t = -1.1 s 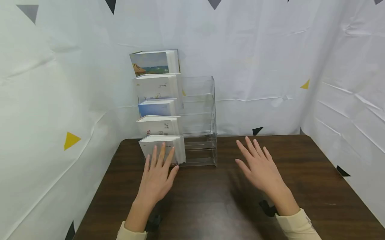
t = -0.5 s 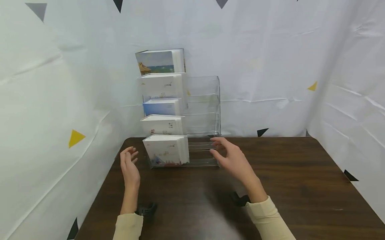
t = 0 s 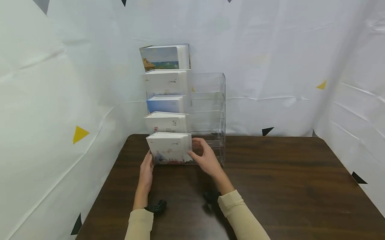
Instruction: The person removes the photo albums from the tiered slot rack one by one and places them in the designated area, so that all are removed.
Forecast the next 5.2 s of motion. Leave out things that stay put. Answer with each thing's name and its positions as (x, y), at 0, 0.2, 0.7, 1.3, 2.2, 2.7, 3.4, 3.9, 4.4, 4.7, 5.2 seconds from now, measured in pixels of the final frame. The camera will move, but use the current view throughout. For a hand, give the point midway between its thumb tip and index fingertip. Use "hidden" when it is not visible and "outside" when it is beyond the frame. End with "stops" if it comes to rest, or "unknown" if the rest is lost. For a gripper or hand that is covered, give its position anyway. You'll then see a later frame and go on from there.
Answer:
white photo album with blue tent illustration: (170, 149) (169, 149) (169, 148) (169, 147) (210, 131) (250, 124) (246, 139) (243, 148) stops
right hand: (191, 144) (186, 146) (182, 147) (183, 145) (225, 134) (265, 123) (259, 134) (256, 142) (257, 148) (260, 142) (253, 133)

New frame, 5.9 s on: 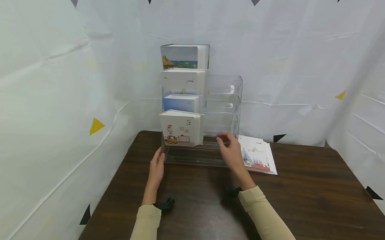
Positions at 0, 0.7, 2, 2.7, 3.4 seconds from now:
white photo album with yellow and red illustration: (182, 129) (182, 129) (181, 128) (183, 125) (202, 121)
right hand: (218, 135) (199, 128) (194, 130) (197, 127) (216, 126)

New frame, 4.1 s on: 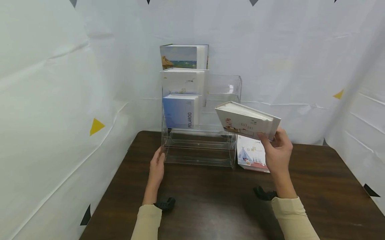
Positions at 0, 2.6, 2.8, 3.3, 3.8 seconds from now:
white photo album with yellow and red illustration: (247, 123) (292, 159) stops
right hand: (260, 129) (303, 152) (297, 145) (262, 128) (225, 124)

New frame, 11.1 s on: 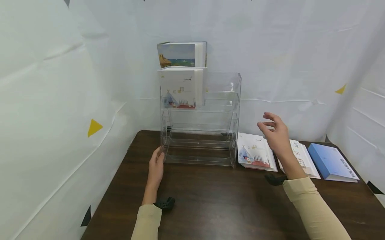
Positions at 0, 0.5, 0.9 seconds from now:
right hand: (260, 117) (218, 98) (202, 88)

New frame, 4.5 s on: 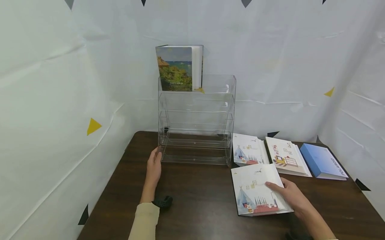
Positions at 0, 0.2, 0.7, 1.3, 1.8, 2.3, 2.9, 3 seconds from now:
right hand: (267, 178) (268, 180) (269, 185) (270, 167) (249, 128) (221, 99) (203, 73) (201, 70)

